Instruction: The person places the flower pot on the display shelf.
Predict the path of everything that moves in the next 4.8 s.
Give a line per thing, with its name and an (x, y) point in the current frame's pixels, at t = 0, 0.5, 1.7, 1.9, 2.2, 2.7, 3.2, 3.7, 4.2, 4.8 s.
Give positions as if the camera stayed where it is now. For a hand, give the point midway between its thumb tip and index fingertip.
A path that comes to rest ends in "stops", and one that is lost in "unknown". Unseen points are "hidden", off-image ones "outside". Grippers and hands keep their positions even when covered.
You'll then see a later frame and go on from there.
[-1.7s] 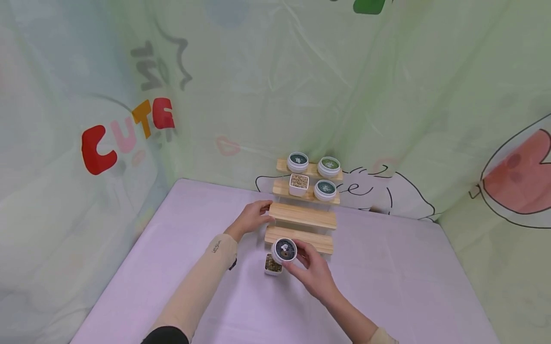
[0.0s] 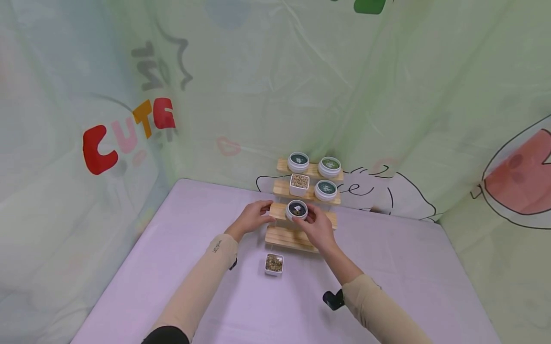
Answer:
right hand: (311, 211) (310, 211) (314, 234) (313, 238) (312, 245) (311, 251) (304, 257) (297, 263) (292, 264) (292, 265)

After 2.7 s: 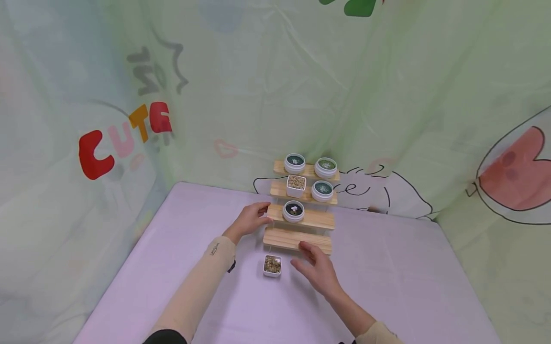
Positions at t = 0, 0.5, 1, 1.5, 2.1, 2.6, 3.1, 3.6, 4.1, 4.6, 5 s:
square white flower pot with brown pebbles: (272, 266) (272, 266) (272, 266) (273, 266) (273, 266) (281, 252) (292, 240) (300, 235) (309, 228) (317, 220) (319, 217)
right hand: (309, 251) (302, 258) (295, 264) (290, 265) (290, 266) (298, 253) (309, 241) (316, 236) (325, 229) (333, 221) (335, 218)

